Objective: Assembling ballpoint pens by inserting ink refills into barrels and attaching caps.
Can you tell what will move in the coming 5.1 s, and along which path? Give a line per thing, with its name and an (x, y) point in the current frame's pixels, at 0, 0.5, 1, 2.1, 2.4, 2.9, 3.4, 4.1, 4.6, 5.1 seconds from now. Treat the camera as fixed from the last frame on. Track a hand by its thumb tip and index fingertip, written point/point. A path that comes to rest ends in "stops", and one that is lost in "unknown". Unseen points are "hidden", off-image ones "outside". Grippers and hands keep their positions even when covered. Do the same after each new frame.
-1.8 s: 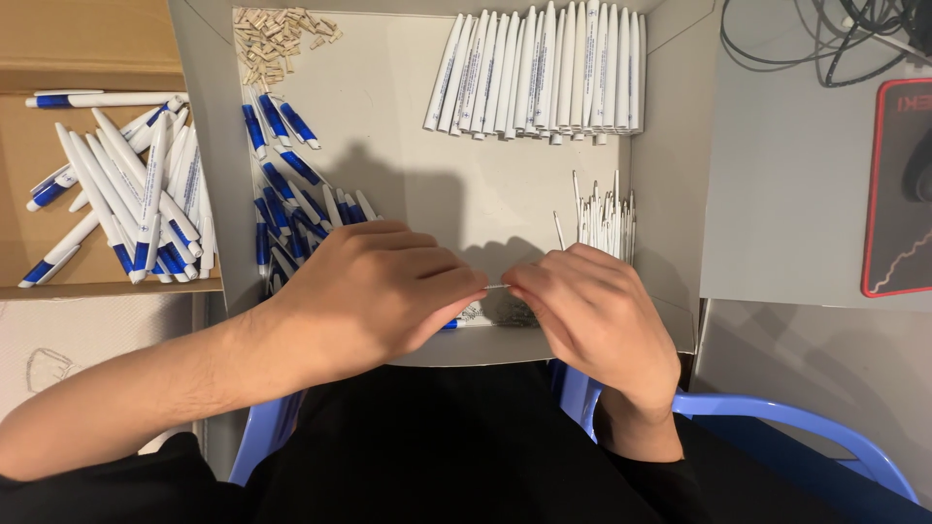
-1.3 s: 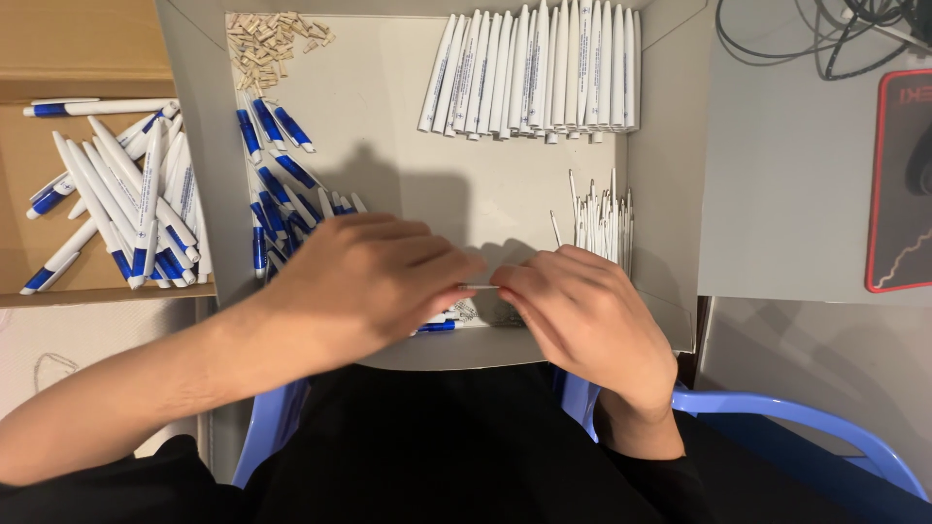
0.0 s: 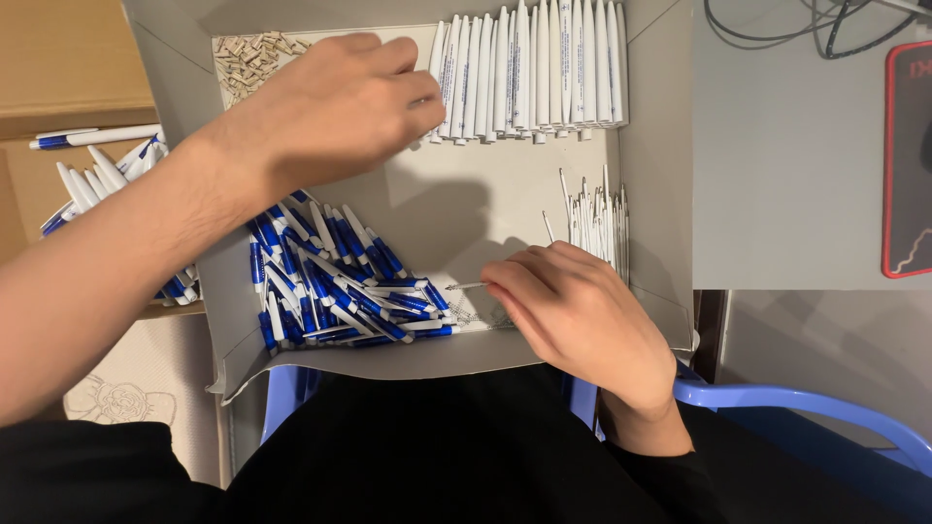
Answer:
thin white ink refill: (484, 284) (505, 263) (489, 269) hidden hidden hidden hidden hidden hidden hidden
white printed pen barrel: (425, 113) (428, 241) (406, 273) (416, 303) (424, 306) (451, 308) (464, 300) (468, 290) (467, 290) (472, 281)
left hand: (401, 115)/(398, 124) (432, 240)/(435, 229) (415, 285)/(424, 260) (432, 312)/(436, 285) (439, 316)/(445, 290) (399, 237)/(423, 220) (267, 53)/(274, 65) (290, 58)/(298, 70) (274, 52)/(288, 71) (351, 69)/(346, 67)
right hand: (497, 280)/(500, 287) (528, 258)/(517, 260) (510, 267)/(502, 266) (474, 317)/(464, 301) (459, 321)/(465, 266) (463, 302)/(464, 291) (470, 300)/(472, 285) (473, 296)/(484, 288) (473, 296)/(484, 287) (476, 288)/(488, 277)

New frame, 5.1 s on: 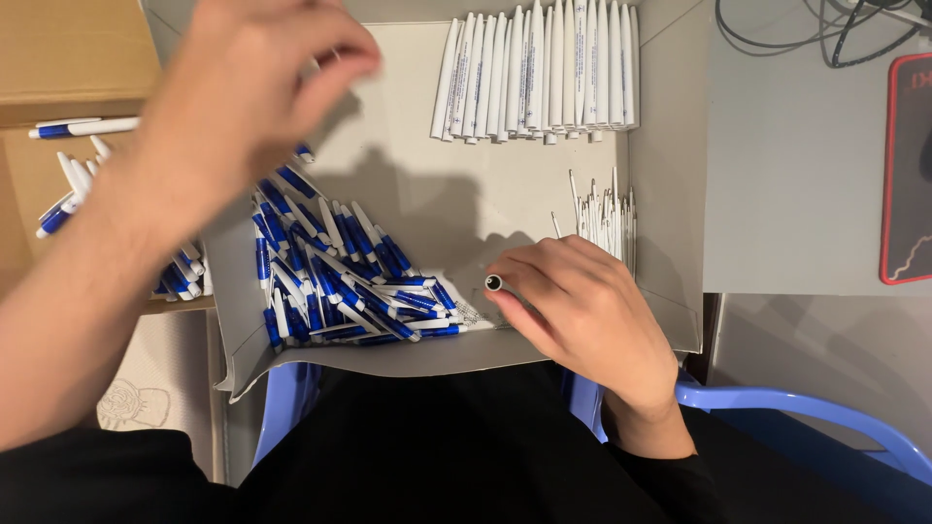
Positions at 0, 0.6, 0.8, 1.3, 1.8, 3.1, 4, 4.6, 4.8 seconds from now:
white printed pen barrel: (494, 282) (498, 279) (502, 281) (501, 286) (502, 288) (501, 279) (513, 277) (496, 273) (494, 271)
small beige pen click insert: hidden (481, 271) (492, 282) (494, 288) (497, 291) (499, 277) (512, 275) (476, 266) (473, 264)
blue and white pen cap with clip: hidden hidden hidden hidden hidden hidden (411, 260) (435, 260) (443, 261)
left hand: (372, 66)/(367, 64) (478, 280)/(493, 266) (490, 290)/(499, 275) (492, 292)/(495, 281) (490, 298)/(498, 288) (373, 254)/(376, 252) (406, 266)/(428, 259) (438, 271)/(456, 247) (432, 268)/(460, 248)
right hand: (493, 289)/(503, 278) (497, 289)/(504, 281) (502, 290)/(511, 286) (501, 294)/(509, 288) (508, 287)/(513, 286) stops

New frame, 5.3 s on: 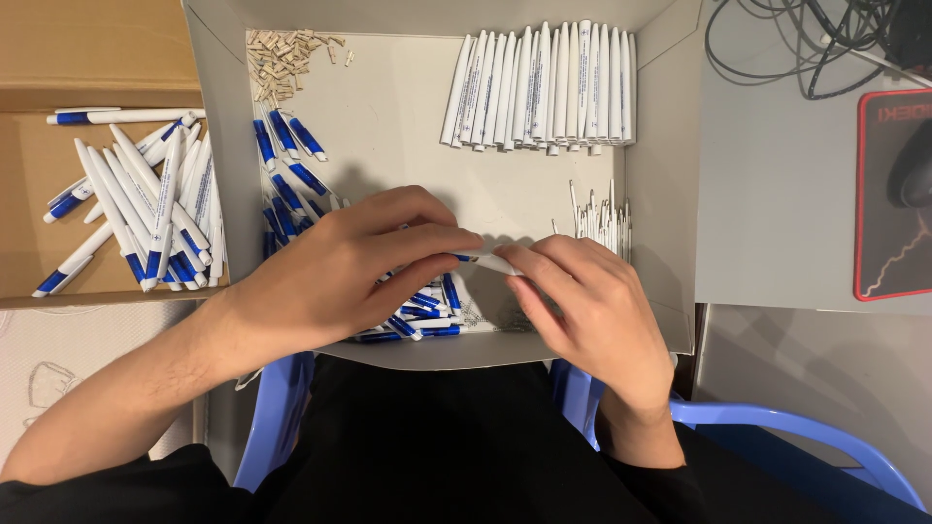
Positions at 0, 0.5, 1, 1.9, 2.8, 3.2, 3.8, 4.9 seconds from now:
white printed pen barrel: (502, 265) (502, 269) (500, 283) (500, 290) (508, 280) (500, 275) (505, 279) (497, 285)
left hand: (449, 262)/(484, 241) (452, 273)/(481, 252) (465, 301)/(502, 266) (471, 307)/(483, 286) (465, 291)/(484, 267) (472, 306)/(487, 265) (458, 287)/(473, 272) (469, 310)/(484, 268)
right hand: (517, 272)/(507, 256) (521, 273)/(504, 253) (508, 287)/(504, 265) (505, 293)/(510, 284) (508, 291)/(516, 263) (519, 277)/(517, 270) (513, 281)/(515, 271) (513, 286)/(520, 287)

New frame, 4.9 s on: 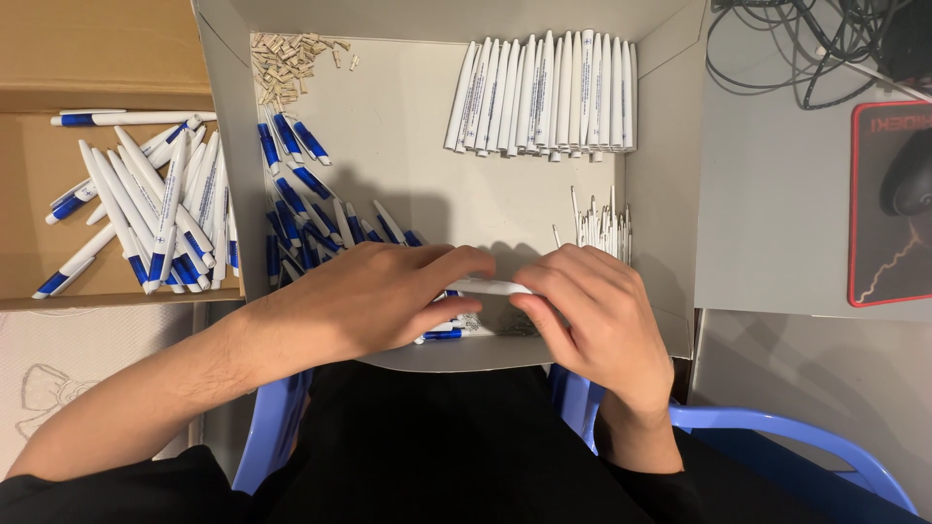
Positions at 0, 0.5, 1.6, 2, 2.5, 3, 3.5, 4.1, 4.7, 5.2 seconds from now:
white printed pen barrel: (501, 288) (510, 290) (502, 298) (499, 297) (489, 300) (423, 211) (121, 140) (114, 153) (55, 157) (27, 143)
blue and white pen cap with clip: hidden hidden hidden hidden hidden hidden (64, 236) (96, 251) (125, 266) (108, 251)
left hand: (473, 313)/(488, 271) (471, 294)/(475, 281) (473, 313)/(479, 292) (474, 312)/(471, 292) (464, 317)/(469, 293) (363, 248)/(390, 210) (95, 198)/(100, 169) (101, 221)/(146, 220) (163, 309)/(118, 194) (158, 282)/(115, 197)
right hand: (517, 289)/(524, 290) (512, 291)/(517, 282) (512, 299)/(524, 298) (505, 300)/(513, 292) (511, 308)/(513, 298) (513, 287)/(520, 238) (506, 292)/(501, 257) (510, 292)/(506, 265) (511, 289)/(514, 268) (510, 290)/(512, 270)

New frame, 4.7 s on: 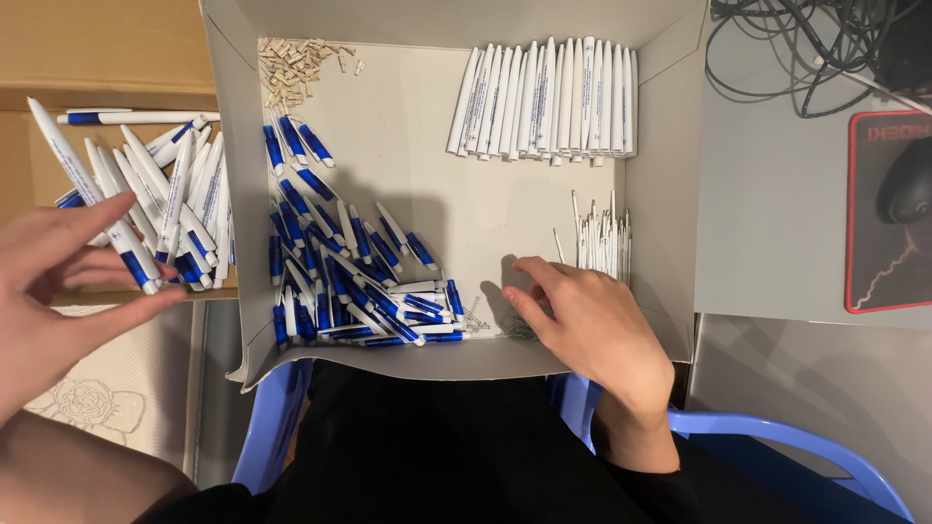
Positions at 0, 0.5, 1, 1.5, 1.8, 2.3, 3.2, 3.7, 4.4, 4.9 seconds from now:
white printed pen barrel: (66, 154) (38, 140) (34, 159) (45, 169) (52, 168) (104, 175) (141, 208) stops
blue and white pen cap with clip: (133, 262) (116, 247) (110, 229) (124, 236) (132, 242) (169, 262) (217, 261) stops
left hand: (168, 306)/(127, 192) (164, 279)/(123, 194) (169, 250)/(86, 184) (184, 249)/(77, 132) (196, 273)/(101, 160) (205, 312)/(163, 200) (442, 261)/(440, 272) (475, 276)/(474, 293) (480, 221)/(491, 229) (530, 228)/(514, 232)
right hand: (513, 290)/(516, 269) (513, 291)/(514, 272) (513, 295)/(514, 273) (513, 296)/(511, 273) (514, 296)/(513, 270) (547, 272)/(561, 256) (553, 283)/(556, 253) (551, 285)/(548, 261) (559, 263)/(546, 251) (581, 250)/(563, 246)

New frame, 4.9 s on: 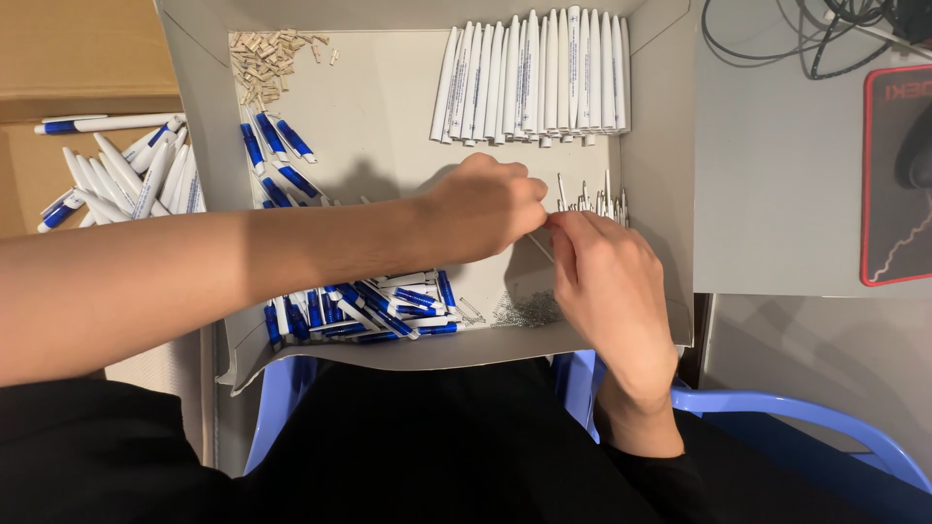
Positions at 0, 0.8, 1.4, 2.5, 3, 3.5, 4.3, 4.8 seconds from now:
thin white ink refill: (542, 249) (512, 246) (516, 242) (493, 264) (513, 252) (519, 249) stops
small metal spring: hidden (457, 245) (454, 232) hidden (487, 247) (488, 254) stops
left hand: (519, 216)/(501, 221) (460, 246)/(457, 219) (449, 232)/(440, 234) (476, 271)/(485, 256) (464, 254)/(492, 206) (449, 80)/(430, 104) (422, 99)/(424, 115) (446, 74)/(441, 110)
right hand: (567, 237)/(550, 234) (525, 246)/(517, 246) (539, 241)/(522, 244) (515, 264)/(503, 260) (526, 256)/(511, 248) (524, 258)/(519, 262) stops

